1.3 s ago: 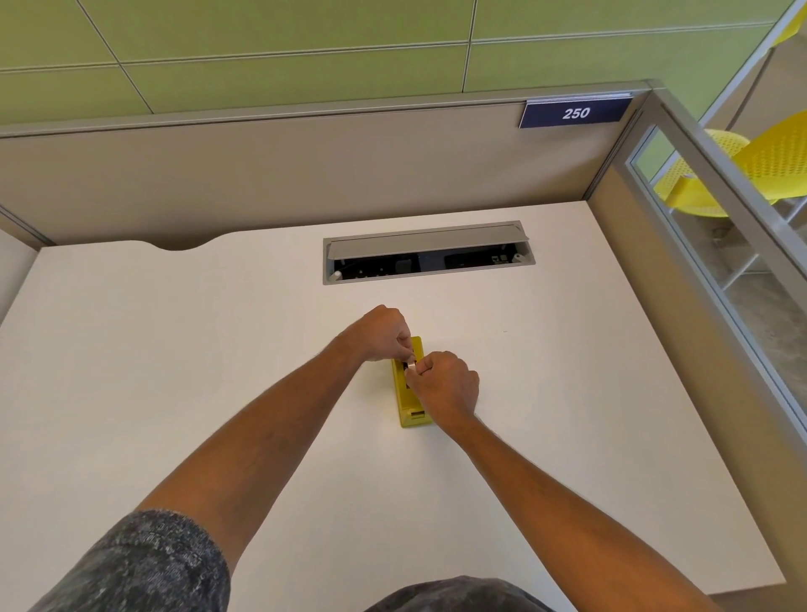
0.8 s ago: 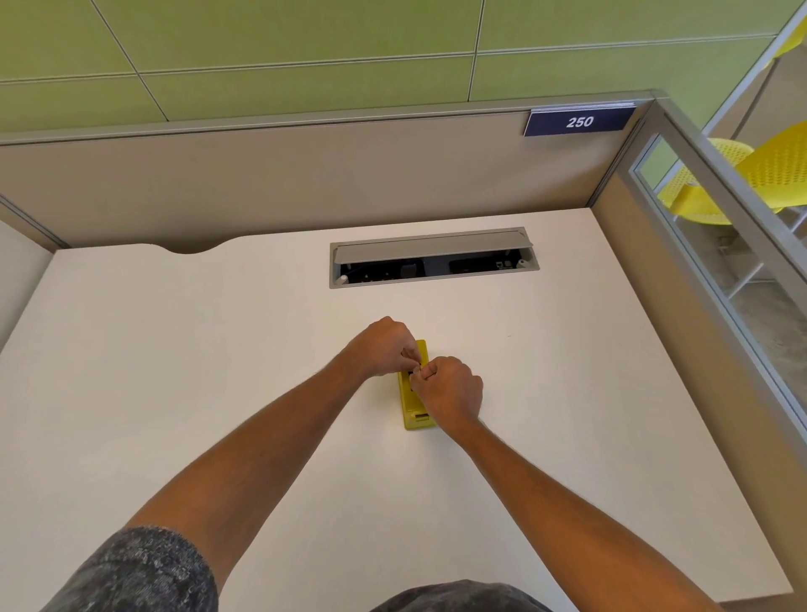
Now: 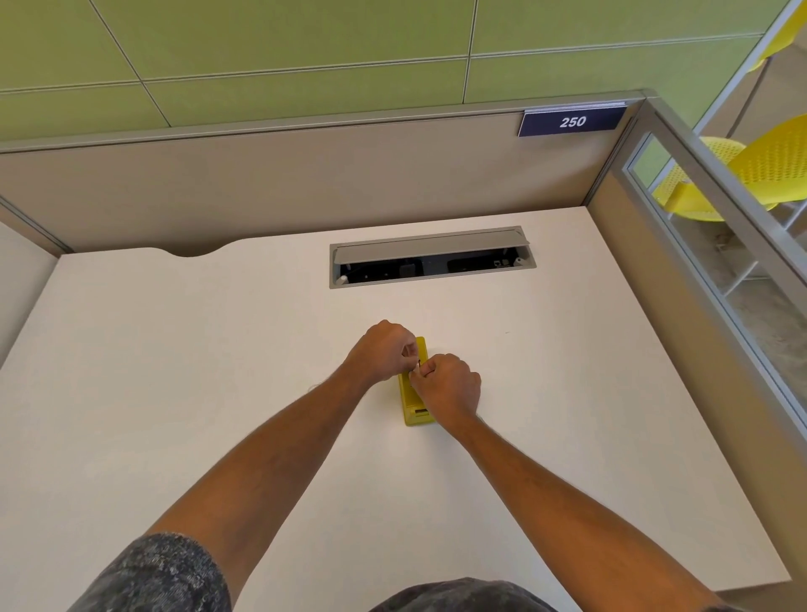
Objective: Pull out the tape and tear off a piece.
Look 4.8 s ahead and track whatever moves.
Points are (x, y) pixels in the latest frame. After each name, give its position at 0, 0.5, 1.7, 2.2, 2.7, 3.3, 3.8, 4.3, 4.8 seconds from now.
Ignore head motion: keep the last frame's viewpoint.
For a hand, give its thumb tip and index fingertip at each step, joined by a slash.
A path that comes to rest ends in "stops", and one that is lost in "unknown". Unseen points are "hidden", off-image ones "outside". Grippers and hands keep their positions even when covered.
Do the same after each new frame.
strip of clear tape: (417, 365) (419, 373) (416, 380) (418, 385) (416, 378) (415, 383) (415, 384) (417, 391) (416, 397)
left hand: (414, 360)/(410, 360) (415, 364)/(412, 365) (414, 398)/(416, 396) (422, 419)/(411, 403) (426, 422)/(414, 404) (419, 420)/(415, 406) (411, 419)/(413, 408) (418, 419)/(414, 411) (416, 421)/(419, 405)
right hand: (417, 363)/(425, 377) (420, 372)/(428, 384) (415, 382)/(420, 387) (427, 396)/(431, 394) (415, 380)/(419, 385) (417, 390)/(422, 392) (417, 391)/(423, 394) (422, 399)/(424, 401) (417, 409)/(421, 413)

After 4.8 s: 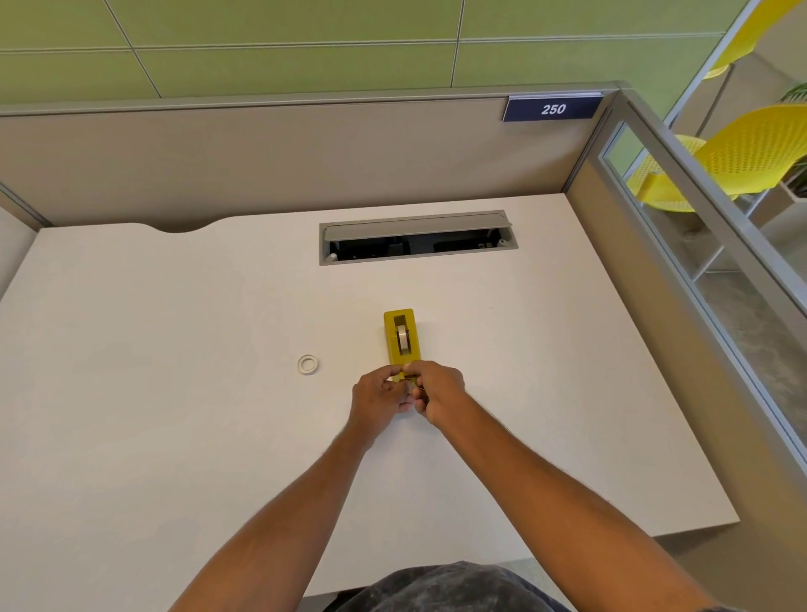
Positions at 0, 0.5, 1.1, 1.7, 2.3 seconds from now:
left hand: (406, 384)/(408, 371) (398, 391)/(409, 371) (409, 368)/(412, 378) (414, 375)/(412, 376) (410, 378)/(410, 375)
right hand: (406, 374)/(410, 377) (407, 382)/(409, 386) (410, 385)/(411, 392) stops

